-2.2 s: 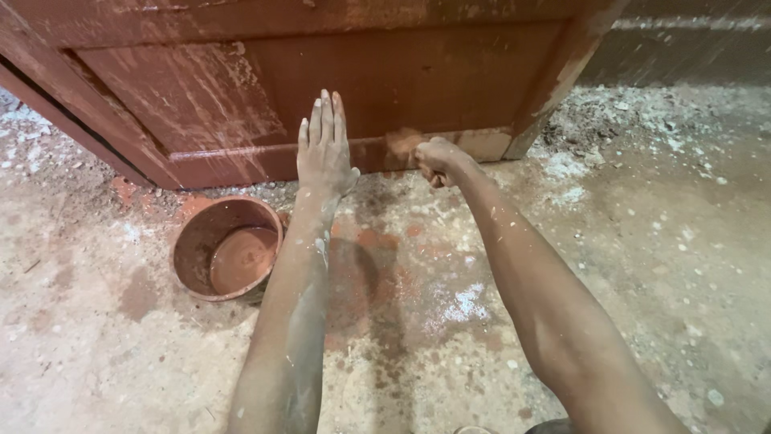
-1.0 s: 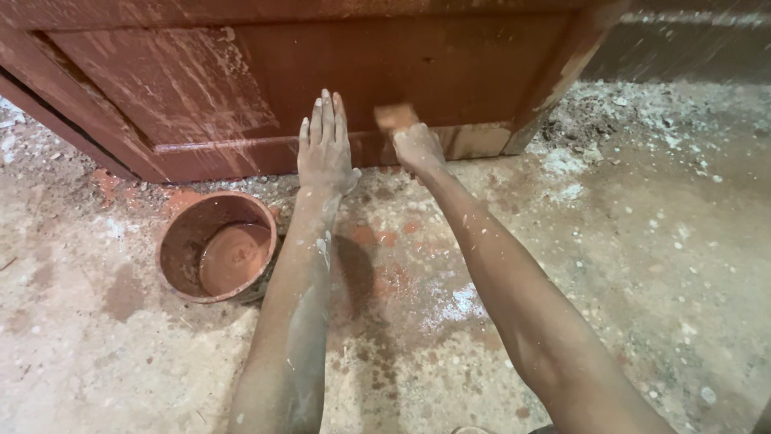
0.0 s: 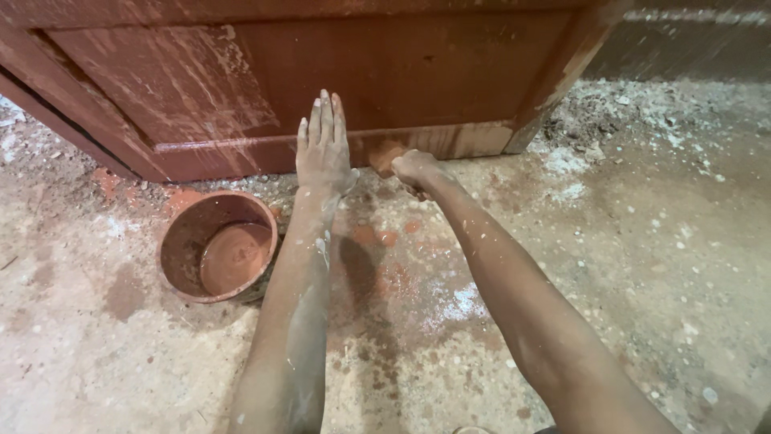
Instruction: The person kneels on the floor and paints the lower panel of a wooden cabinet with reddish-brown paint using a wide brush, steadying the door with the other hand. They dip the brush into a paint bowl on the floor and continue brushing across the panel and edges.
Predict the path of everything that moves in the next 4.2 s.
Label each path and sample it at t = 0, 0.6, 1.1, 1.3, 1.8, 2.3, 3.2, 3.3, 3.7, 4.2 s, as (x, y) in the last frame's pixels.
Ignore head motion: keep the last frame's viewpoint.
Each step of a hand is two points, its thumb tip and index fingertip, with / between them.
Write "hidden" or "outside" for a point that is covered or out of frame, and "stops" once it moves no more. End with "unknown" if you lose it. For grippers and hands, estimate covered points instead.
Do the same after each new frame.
wide paint brush: (389, 159) (385, 79) (388, 108) (385, 61) (372, 129) (439, 94) (351, 96) (390, 88) (513, 84) (331, 98)
left hand: (349, 167)/(331, 95) (350, 169)/(332, 95) (354, 170)/(333, 95) (350, 169)/(336, 96) (346, 167)/(328, 96) (340, 173)/(319, 99) (331, 162)/(324, 99) (329, 165)/(325, 101) (339, 166)/(330, 100) (344, 164)/(324, 100)
right hand: (397, 160)/(399, 175) (387, 109)/(395, 120) (379, 121)/(388, 125) (379, 98)/(395, 104) (384, 157)/(388, 166) (437, 118)/(424, 131) (356, 129)/(362, 147) (388, 120)/(391, 136) (489, 109)/(483, 125) (347, 131)/(359, 145)

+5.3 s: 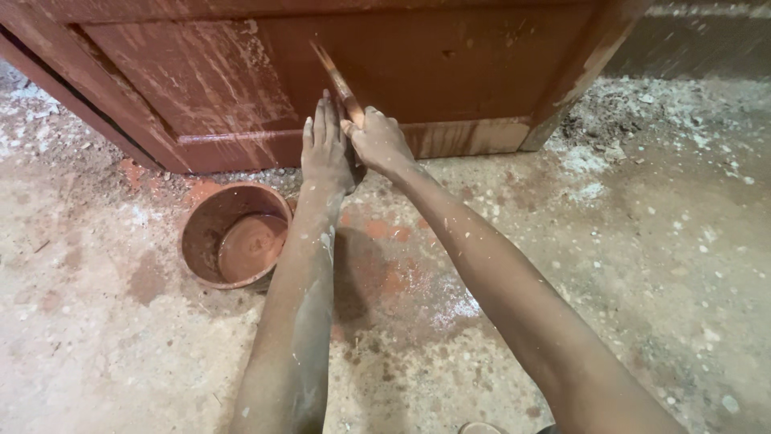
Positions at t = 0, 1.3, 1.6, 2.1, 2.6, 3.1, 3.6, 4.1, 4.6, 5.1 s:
wide paint brush: (341, 87) (425, 70) (554, 79) (368, 81) (549, 77) (383, 77) (517, 74) (429, 75) (475, 67) (453, 68)
left hand: (359, 161)/(339, 99) (354, 160)/(331, 87) (360, 159)/(339, 86) (353, 154)/(324, 80) (363, 153)/(335, 80) stops
right hand: (351, 118)/(364, 127) (422, 101)/(421, 122) (533, 102)/(511, 114) (379, 113)/(378, 127) (523, 101)/(508, 110) (385, 111)/(392, 128) (504, 102)/(499, 114) (421, 107)/(421, 121) (476, 99)/(464, 116) (438, 102)/(442, 115)

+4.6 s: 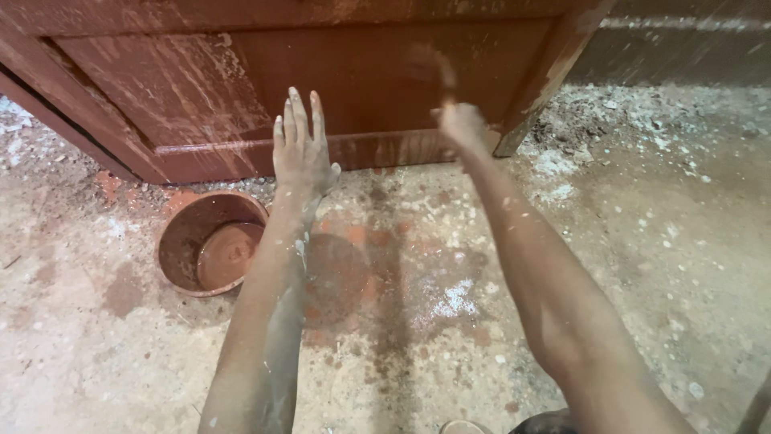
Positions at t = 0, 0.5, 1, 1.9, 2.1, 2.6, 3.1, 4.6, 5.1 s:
wide paint brush: (446, 78) (426, 79) (429, 66) (356, 44) (478, 54) (347, 47) (524, 55) (406, 67) (417, 64)
left hand: (339, 168)/(310, 93) (341, 168)/(308, 94) (336, 168)/(304, 95) (334, 153)/(295, 83) (343, 146)/(309, 75) (348, 142)/(303, 73) (346, 152)/(311, 81) (337, 159)/(300, 87) (331, 160)/(297, 88)
right hand: (448, 108)/(437, 125) (413, 112)/(417, 124) (430, 93)/(420, 112) (367, 87)/(359, 99) (468, 72)/(451, 81) (352, 83)/(352, 91) (507, 73)/(491, 75) (400, 111)/(402, 115) (411, 104)/(415, 108)

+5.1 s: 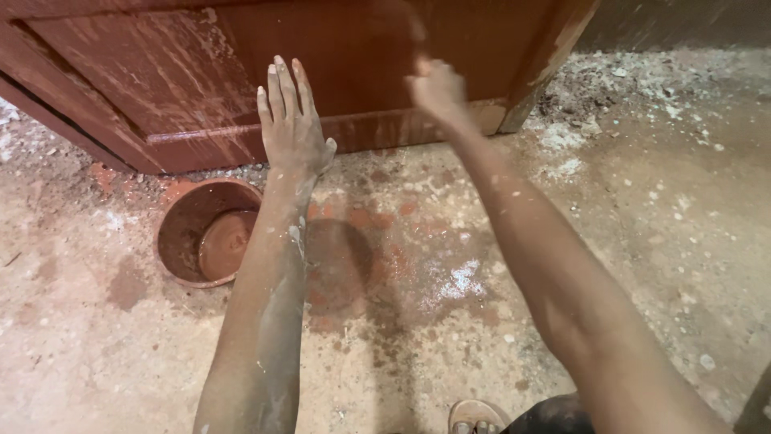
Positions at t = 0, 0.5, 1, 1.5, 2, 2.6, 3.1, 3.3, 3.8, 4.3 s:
wide paint brush: (417, 33) (496, 31) (352, 50) (519, 48) (339, 63) (527, 40) (305, 69) (367, 37) (464, 40) (410, 48)
left hand: (331, 140)/(291, 64) (333, 140)/(292, 62) (326, 146)/(290, 66) (330, 151)/(291, 71) (326, 152)/(294, 72) (337, 159)/(301, 81) (313, 136)/(286, 60) (331, 144)/(286, 68) (336, 139)/(294, 66) (331, 137)/(292, 64)
right hand: (412, 77)/(416, 81) (481, 76)/(470, 81) (367, 85)/(368, 102) (496, 86)/(500, 89) (348, 101)/(355, 101) (495, 80)/(496, 91) (331, 103)/(339, 107) (372, 83)/(376, 94) (450, 76)/(445, 79) (407, 82)/(405, 95)

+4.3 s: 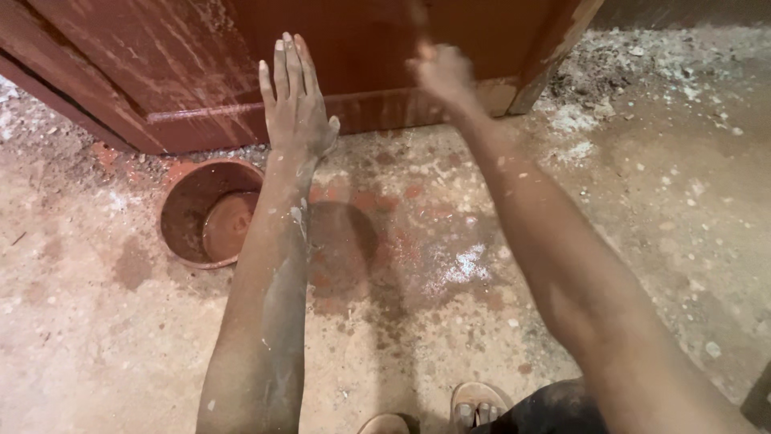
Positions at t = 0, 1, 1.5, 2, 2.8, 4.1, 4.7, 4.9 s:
wide paint brush: (419, 19) (446, 29) (433, 28) (469, 28) (367, 32) (555, 34) (362, 34) (476, 22)
left hand: (336, 115)/(296, 36) (343, 133)/(306, 49) (351, 130)/(317, 44) (343, 133)/(306, 48) (340, 134)/(305, 47) (349, 129)/(314, 44) (337, 125)/(302, 39) (340, 128)/(300, 42)
right hand: (416, 56)/(414, 70) (441, 72)/(442, 73) (423, 66)/(423, 73) (468, 48)/(462, 63) (377, 70)/(382, 75) (532, 52)/(521, 58) (365, 52)/(379, 63) (463, 38)/(462, 48)

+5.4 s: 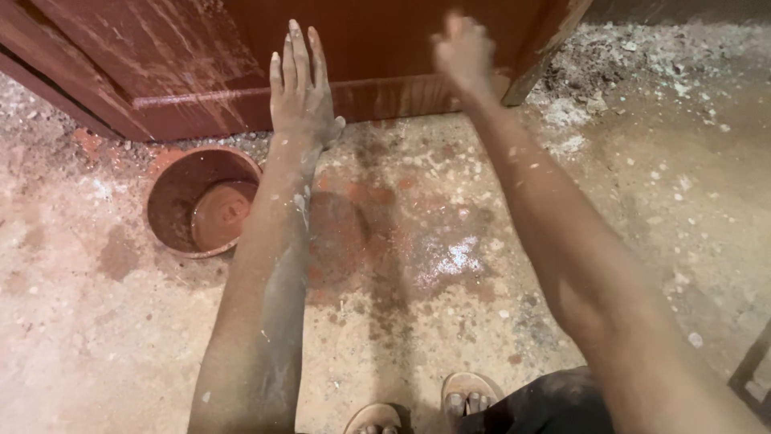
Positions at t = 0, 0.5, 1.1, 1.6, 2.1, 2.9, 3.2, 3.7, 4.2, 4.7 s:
wide paint brush: (454, 18) (416, 21) (441, 14) (466, 13) (450, 20) (526, 36) (343, 29) (532, 27) (348, 17) (552, 23)
left hand: (343, 116)/(308, 24) (337, 121)/(301, 31) (340, 123)/(301, 32) (333, 125)/(294, 34) (340, 117)/(302, 25) (344, 117)/(310, 25) (325, 106)/(311, 25) (338, 120)/(303, 26) (330, 100)/(309, 6) (336, 111)/(313, 18)
right hand: (435, 36)/(445, 37) (407, 40)/(412, 40) (429, 43)/(433, 47) (462, 23)/(456, 36) (438, 52)/(437, 57) (503, 44)/(500, 51) (338, 41)/(345, 42) (515, 29)/(516, 25) (349, 29)/(356, 43) (528, 40)/(530, 41)

